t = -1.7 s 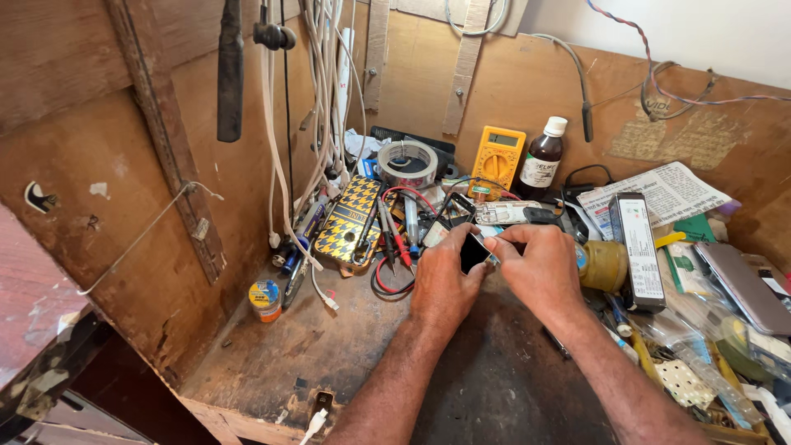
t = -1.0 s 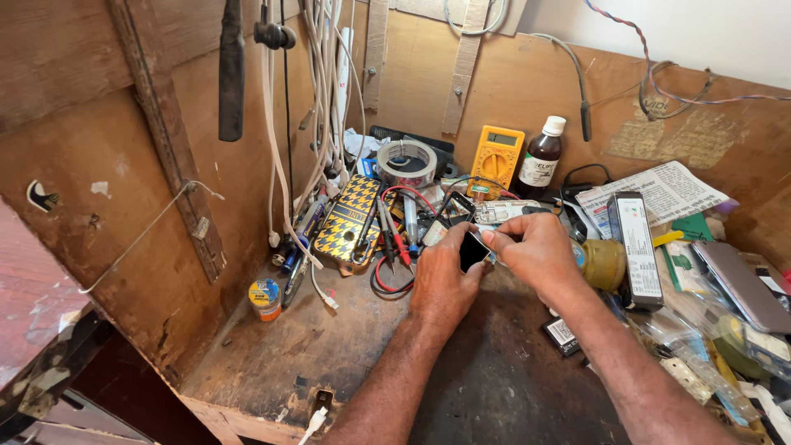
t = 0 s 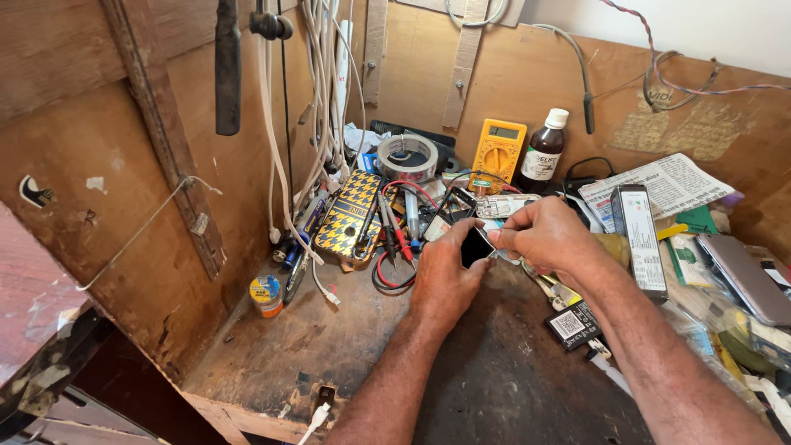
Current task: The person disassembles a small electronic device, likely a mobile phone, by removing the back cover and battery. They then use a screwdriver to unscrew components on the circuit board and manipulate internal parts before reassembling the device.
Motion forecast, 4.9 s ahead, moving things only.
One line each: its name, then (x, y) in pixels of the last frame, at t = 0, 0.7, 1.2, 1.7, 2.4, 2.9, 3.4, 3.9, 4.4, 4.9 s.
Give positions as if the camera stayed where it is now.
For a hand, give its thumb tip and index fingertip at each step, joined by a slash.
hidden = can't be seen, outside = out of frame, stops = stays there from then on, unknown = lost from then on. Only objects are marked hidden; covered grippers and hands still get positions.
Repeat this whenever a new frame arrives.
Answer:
phone circuit board with LCD screen: (476, 247) (475, 247) (478, 249) (476, 249) (473, 248) (473, 246) (474, 248) (475, 258) stops
metal tweezers: (507, 252) (522, 253) (524, 256) (525, 257) (527, 259) (511, 263) (514, 269) hidden hidden hidden
left hand: (491, 260)/(479, 224) (487, 260)/(481, 224) (492, 264)/(483, 225) (492, 263)/(481, 226) (492, 259)/(481, 224) (490, 257)/(479, 222) (491, 261)/(483, 225) (495, 244)/(482, 224) (490, 241)/(480, 227) (488, 239)/(481, 225)
right hand: (490, 238)/(502, 246) (499, 243)/(509, 254) (499, 246)/(510, 258) (499, 249)/(513, 250) (497, 243)/(500, 257) (498, 244)/(499, 262) (497, 244)/(497, 259) (495, 240)/(491, 250) (495, 242)/(489, 253) (497, 246)/(487, 255)

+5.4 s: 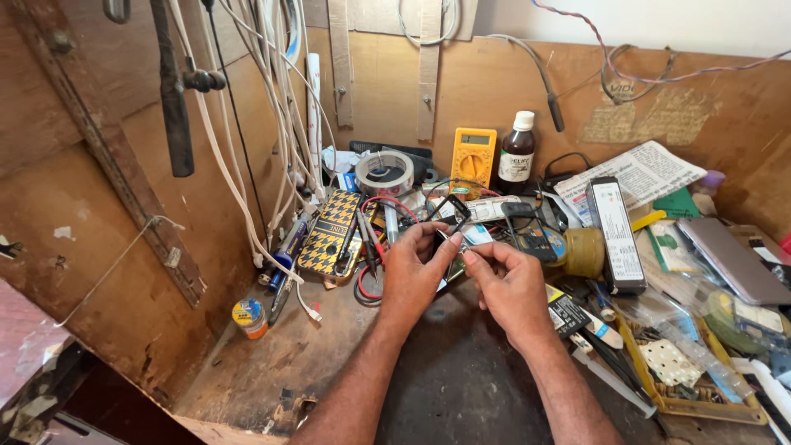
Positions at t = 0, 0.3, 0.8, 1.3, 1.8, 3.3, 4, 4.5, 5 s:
left hand: (456, 240)/(449, 232) (446, 226)/(438, 227) (453, 223)/(436, 226) (458, 225)/(439, 225) (465, 230)/(444, 227) (469, 237)/(450, 230) (468, 233)/(448, 229) (467, 235)/(451, 226) (460, 236)/(446, 227)
right hand: (466, 256)/(462, 258) (465, 258)/(466, 254) (464, 263)/(467, 260) (464, 265)/(468, 261) (469, 265)/(472, 266) (470, 271)/(472, 280) (471, 280)/(471, 277) (466, 274)/(470, 274) (471, 274)/(472, 282)

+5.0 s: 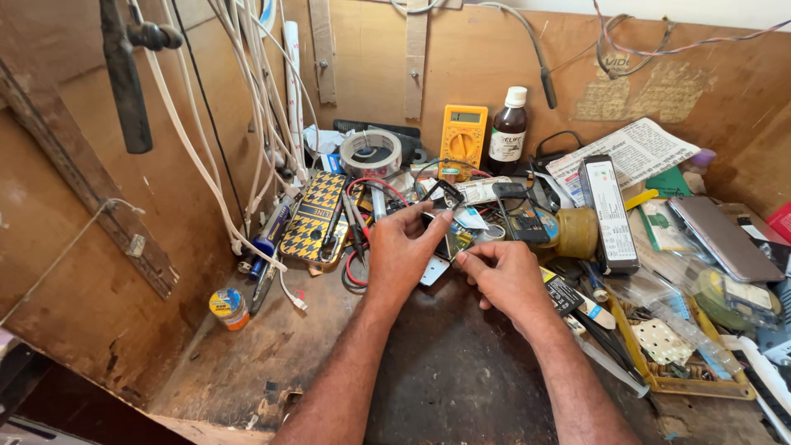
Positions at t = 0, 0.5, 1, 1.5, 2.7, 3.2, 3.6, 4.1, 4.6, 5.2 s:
phone circuit board with LCD screen: (445, 247) (444, 244) (433, 248) (434, 248) (445, 243) (457, 241) (446, 233) (434, 218) (461, 229) (459, 253)
metal tweezers: (463, 252) hidden hidden hidden (489, 275) (489, 275) (489, 275) (489, 275) hidden hidden
thin shiny square screen backing plate: hidden hidden hidden hidden (498, 204) (525, 203) (527, 199) hidden hidden hidden
left hand: (447, 216)/(432, 207) (443, 217)/(426, 204) (445, 223)/(436, 213) (444, 229)/(435, 215) (465, 230)/(426, 207) (468, 258)/(445, 233) (452, 250)/(431, 209) (447, 233)/(407, 180) (477, 248)/(450, 198) (450, 231)/(449, 218)
right hand: (458, 256)/(459, 263) (472, 258)/(483, 243) (446, 240)/(445, 225) (448, 235)/(444, 225) (514, 209)/(510, 206) (538, 213)/(544, 204) (541, 209)/(549, 195) (534, 195)/(556, 178) (480, 223)/(475, 215) (473, 230)/(468, 218)

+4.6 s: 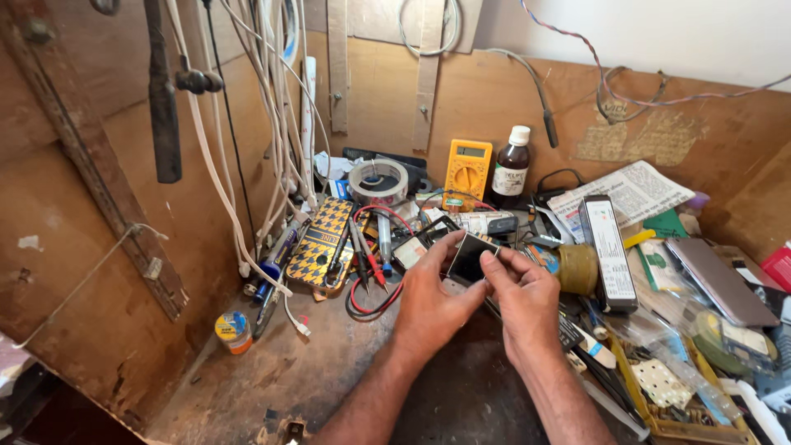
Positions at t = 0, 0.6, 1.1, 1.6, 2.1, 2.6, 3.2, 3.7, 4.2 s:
phone circuit board with LCD screen: (470, 263) (466, 287) (467, 288) (467, 290) (466, 291) (465, 292) (463, 283) (465, 287) (456, 277)
left hand: (485, 284)/(460, 234) (459, 265)/(458, 252) (444, 246)/(450, 241) (445, 248)/(452, 244) (455, 258)/(452, 244) (454, 258)/(451, 246) (444, 252)/(444, 245) (449, 254)/(446, 244) (436, 246)/(439, 235)
right hand: (488, 258)/(483, 250) (481, 265)/(477, 253) (475, 274)/(474, 259) (475, 274)/(475, 259) (473, 275)/(476, 259) (472, 277)/(473, 262) (495, 261)/(473, 262) (478, 272)/(475, 265) (476, 271)/(453, 272)

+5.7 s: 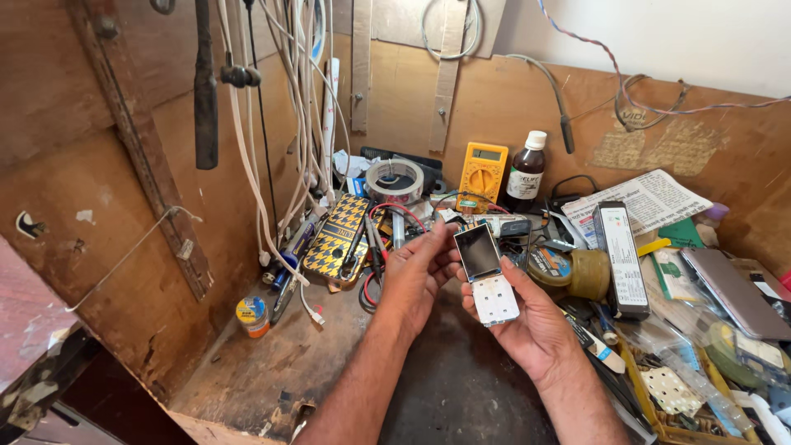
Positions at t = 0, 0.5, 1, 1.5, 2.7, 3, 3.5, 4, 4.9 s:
phone circuit board with LCD screen: (486, 273) (480, 279) (483, 275) (509, 257) (477, 260) (470, 261) (465, 259) stops
black phone front housing with keypad: (448, 233) (448, 233) (448, 233) (448, 233) (454, 267) (456, 270) (457, 264) stops
left hand: (436, 229)/(453, 233) (446, 232)/(452, 241) (429, 225)/(448, 236) (461, 254)/(438, 210) (440, 249)/(444, 225) (443, 251)/(442, 224) (444, 254)/(443, 225) (443, 257)/(442, 229) (441, 253)/(440, 234)
right hand: (508, 263)/(476, 261) (500, 266)/(474, 268) (503, 262)/(473, 262) (527, 254)/(512, 252) (468, 271)/(487, 251) (462, 270)/(479, 250) (457, 271)/(473, 251) stops

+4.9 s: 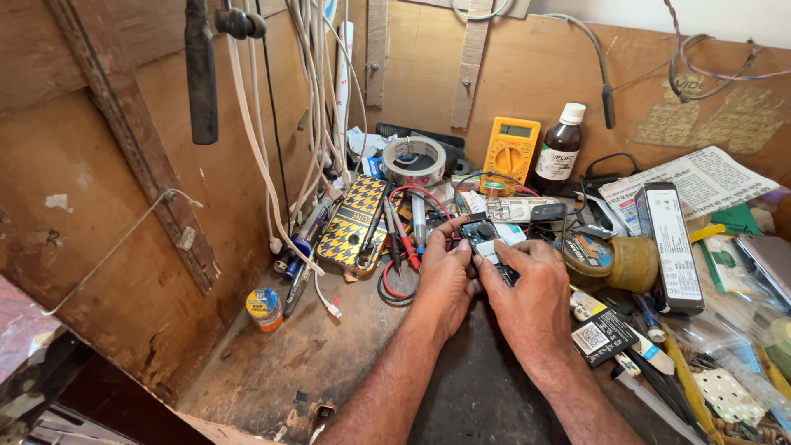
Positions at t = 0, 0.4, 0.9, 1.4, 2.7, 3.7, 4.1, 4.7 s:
phone circuit board with LCD screen: (489, 250) (490, 250) (483, 246) (482, 257) (471, 261) (473, 257) stops
black phone front housing with keypad: (482, 253) (482, 253) (478, 250) (480, 259) (468, 263) (471, 260) (470, 257) (468, 254)
left hand: (465, 241)/(464, 220) (466, 241)/(465, 221) (464, 240)/(461, 219) (474, 240)/(453, 215) (475, 246)/(459, 216) (476, 248)/(476, 218) (477, 247)/(469, 208) (448, 220)/(466, 213)
right hand: (483, 263)/(498, 243) (481, 262)/(497, 243) (480, 265)/(491, 242) (531, 243)/(521, 236) (491, 272)/(488, 282) (494, 276)/(492, 283) (483, 279)/(486, 281) (532, 275)/(540, 244)

